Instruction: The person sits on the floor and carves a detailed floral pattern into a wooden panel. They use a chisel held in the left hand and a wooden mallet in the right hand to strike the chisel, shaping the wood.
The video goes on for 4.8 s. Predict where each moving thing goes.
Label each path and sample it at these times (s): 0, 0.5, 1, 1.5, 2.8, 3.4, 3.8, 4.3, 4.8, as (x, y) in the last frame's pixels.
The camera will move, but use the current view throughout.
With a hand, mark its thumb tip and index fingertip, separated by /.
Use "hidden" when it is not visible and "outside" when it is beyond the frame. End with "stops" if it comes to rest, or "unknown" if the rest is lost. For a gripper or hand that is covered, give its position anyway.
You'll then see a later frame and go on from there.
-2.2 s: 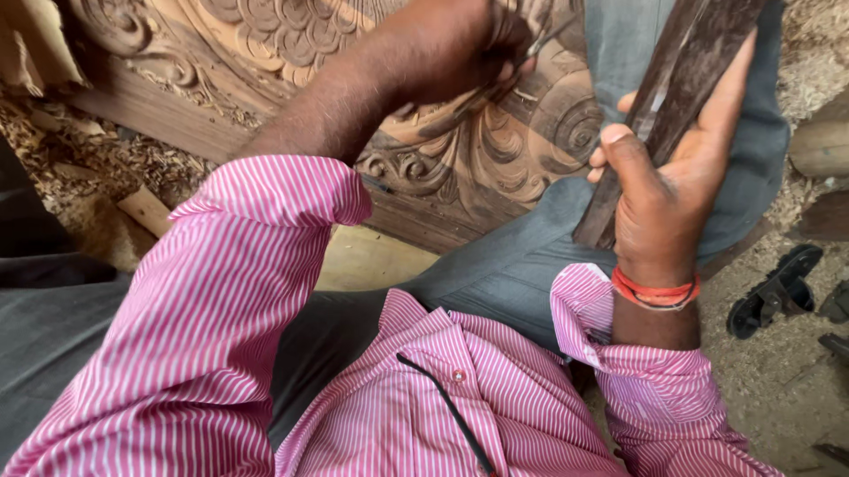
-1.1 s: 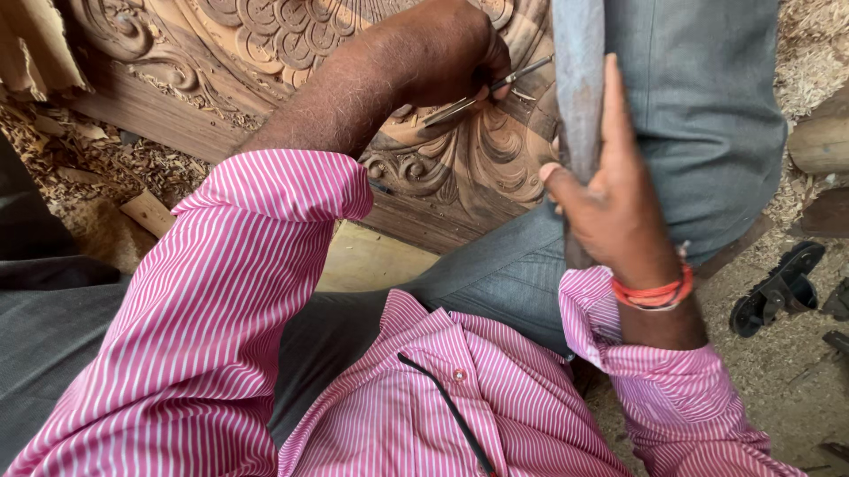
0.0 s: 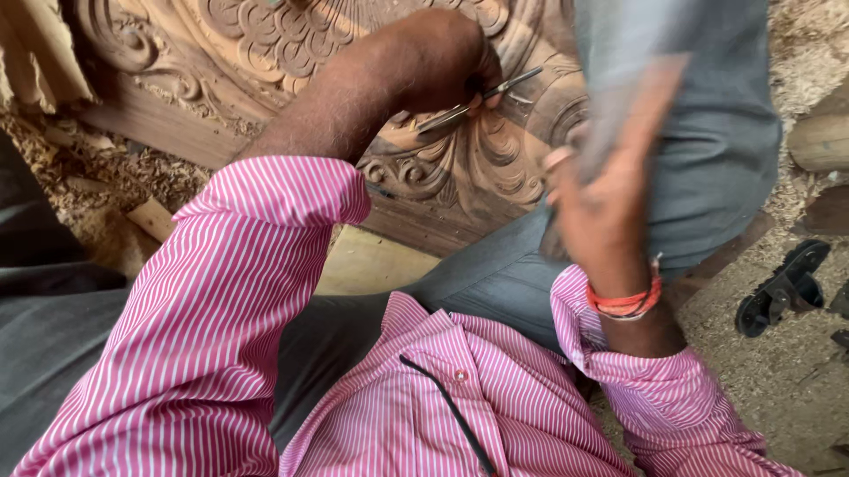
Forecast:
dark wooden mallet: (621, 86) (566, 98) (612, 98) (557, 101) (662, 81) (551, 104) (548, 100) (558, 102) (606, 99)
thin metal chisel: (483, 98) (484, 97) (487, 97) (506, 78) (472, 116) (467, 120) stops
left hand: (477, 96)/(496, 95) (478, 98)/(494, 98) (479, 93)/(496, 96) (505, 88)/(501, 84) (503, 83)/(495, 97) (506, 84)/(497, 97) (503, 87)/(495, 96) (504, 92)/(495, 104) (505, 93)/(493, 105)
right hand: (574, 152)/(690, 63) (551, 173)/(633, 72) (561, 167)/(658, 76) (532, 187)/(597, 80) (576, 158)/(692, 76) (537, 183)/(613, 86) (533, 183)/(614, 82) (527, 188)/(603, 88) (541, 177)/(645, 99)

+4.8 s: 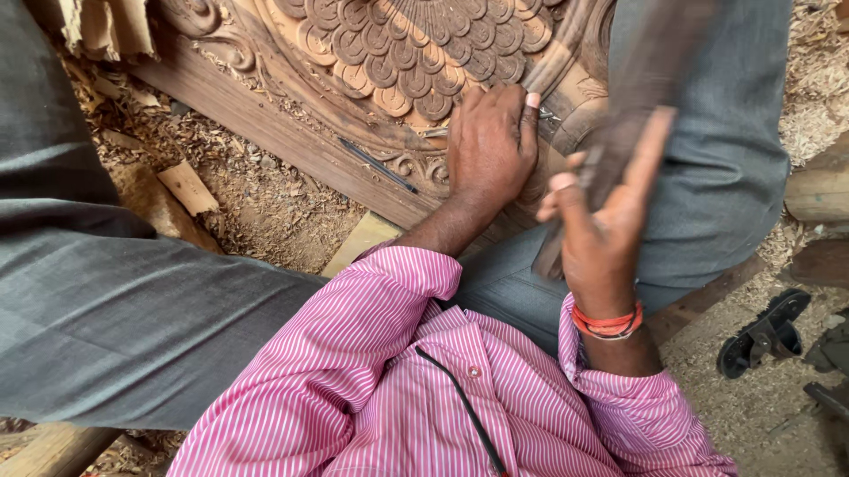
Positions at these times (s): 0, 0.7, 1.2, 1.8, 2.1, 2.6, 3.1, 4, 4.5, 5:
dark wooden mallet: (630, 117) (570, 122) (592, 121) (676, 115) (706, 115) (665, 115) (656, 118) (654, 114) (584, 124) (644, 121)
thin metal chisel: (488, 125) (480, 127) (477, 128) (479, 125) (479, 124) (477, 122) (473, 122) (470, 124) stops
left hand: (533, 99)/(518, 109) (527, 107)/(514, 115) (522, 108)/(509, 118) (529, 93)/(516, 108) (528, 95)/(516, 109) (522, 95)/(508, 111) (520, 98)/(505, 110) (520, 102)/(506, 111) stops
right hand: (561, 182)/(664, 121) (537, 190)/(623, 121) (551, 181)/(627, 125) (623, 162)/(720, 124) (641, 155)/(754, 118) (584, 164)/(681, 122) (579, 168)/(673, 126) (607, 164)/(701, 116) (538, 186)/(613, 125) (568, 180)/(662, 137)

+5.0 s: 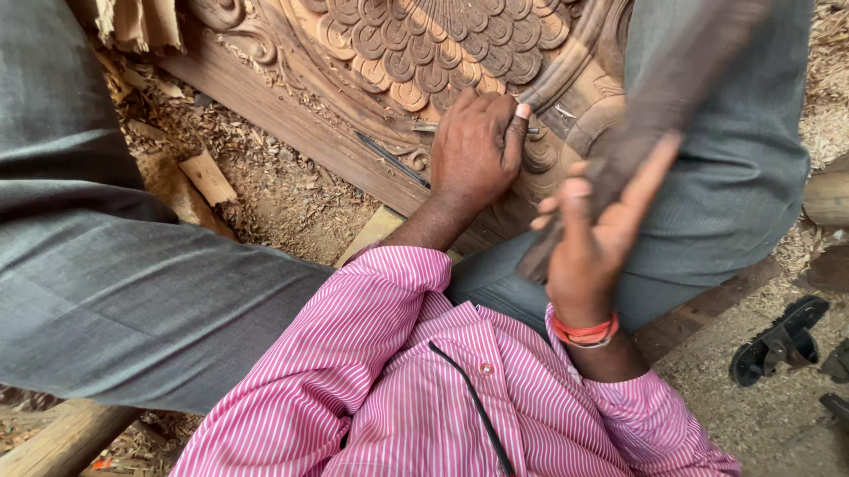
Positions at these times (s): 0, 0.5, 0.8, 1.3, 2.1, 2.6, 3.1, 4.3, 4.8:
dark wooden mallet: (650, 126) (652, 128) (670, 124) (558, 129) (638, 116) (624, 115) (572, 127) (602, 131) (526, 142)
thin metal chisel: (475, 130) (474, 134) (469, 128) (464, 126) (469, 130) (463, 124) (459, 126) (451, 122) (446, 119)
left hand: (522, 109)/(507, 119) (524, 117)/(510, 122) (518, 105)/(503, 120) (512, 102)/(498, 115) (521, 110)/(508, 120) (508, 98)/(495, 112) (503, 96)/(491, 113) (498, 99)/(484, 113) (497, 105)/(485, 119)
right hand: (571, 184)/(669, 142) (578, 190)/(673, 149) (605, 179)/(704, 141) (525, 191)/(593, 128) (575, 173)/(663, 127) (554, 175)/(645, 124) (516, 189)/(589, 129) (527, 189)/(605, 144) (498, 197)/(559, 142)

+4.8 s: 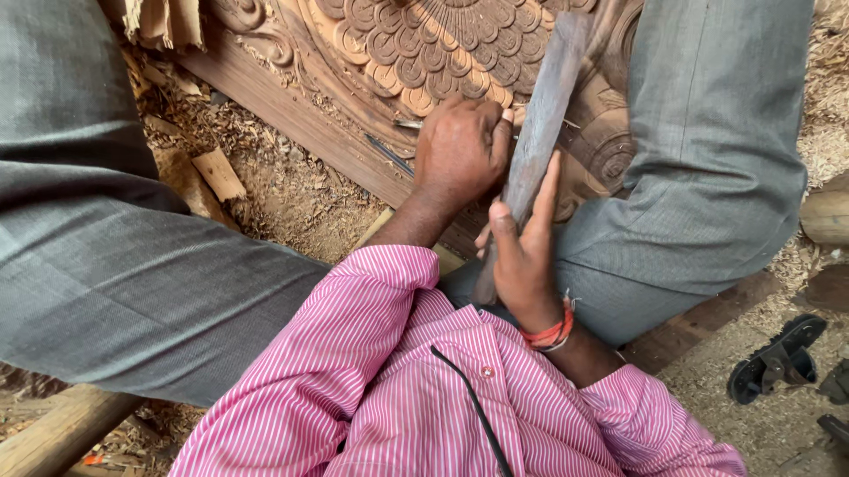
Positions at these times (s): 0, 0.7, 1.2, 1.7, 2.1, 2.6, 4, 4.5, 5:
dark wooden mallet: (535, 152) (592, 135) (546, 152) (566, 218) (559, 264) (709, 344) (717, 307) (783, 405) outside
thin metal chisel: (458, 127) (461, 122) (448, 133) (322, 133) (178, 314) (318, 317) (459, 165) outside hidden
left hand: (508, 116)/(495, 129) (513, 125)/(497, 128) (497, 108)/(482, 123) (274, 81)/(294, 64) (153, 318)/(139, 254) (307, 308)/(331, 258) (488, 140)/(496, 123) outside unknown
right hand: (505, 204)/(567, 153) (541, 186)/(606, 146) (512, 201)/(569, 152) (520, 234)/(546, 191) (517, 240)/(517, 227) (588, 270)/(589, 257) (672, 298)/(688, 292) (696, 292)/(710, 274) unknown

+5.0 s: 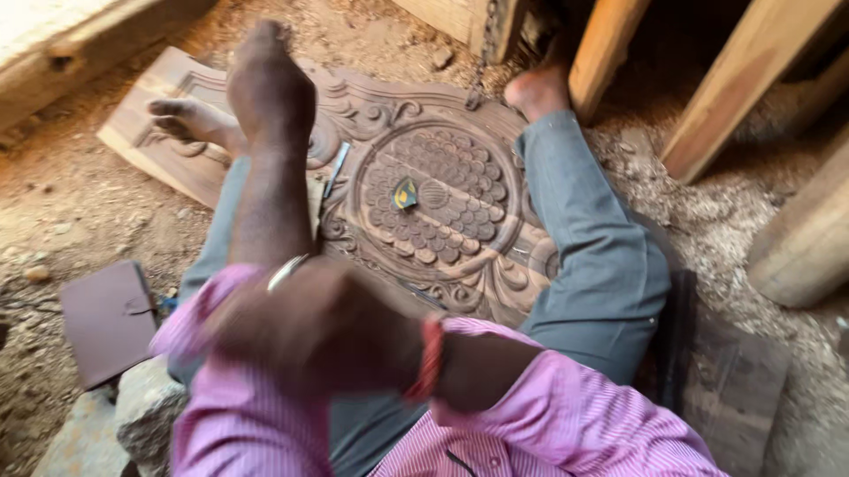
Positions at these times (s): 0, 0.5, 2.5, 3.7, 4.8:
thin metal chisel: hidden hidden (554, 169) (376, 219) hidden
left hand: (263, 52)/(263, 37) (271, 117)/(268, 114) (583, 74)/(581, 73) (373, 200)/(375, 190) (354, 208)/(353, 204)
right hand: (235, 335)/(218, 323) (435, 389)/(427, 367) (589, 221)/(653, 216) (562, 93)/(635, 43) (645, 147)/(645, 143)

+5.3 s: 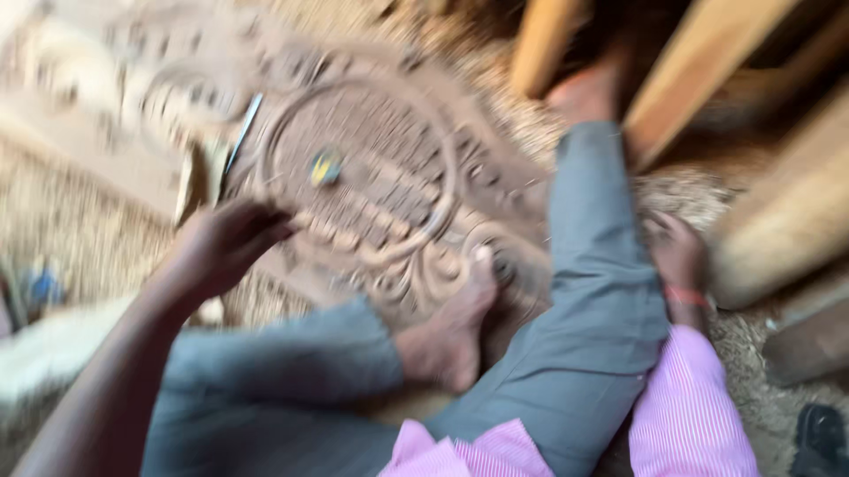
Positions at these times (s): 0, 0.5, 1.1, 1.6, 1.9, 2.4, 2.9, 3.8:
dark wooden mallet: hidden hidden (566, 127) (440, 101) (453, 96) (454, 100) (464, 103) (445, 116)
thin metal chisel: hidden (400, 185) (406, 139) (405, 123) (410, 126) (401, 131) (402, 130) (406, 138)
left hand: (284, 235)/(285, 219) (397, 203)/(408, 189) (399, 156)/(407, 141) (398, 146)/(399, 122) (401, 146)/(406, 126) (398, 142)/(401, 130) stops
right hand: (629, 45)/(607, 29) (568, 31)/(553, 22) (539, 162)/(569, 123) (432, 122)/(430, 92) (450, 119)/(438, 84) (443, 110)/(452, 77) (454, 123)/(464, 117) (446, 131)/(449, 106)

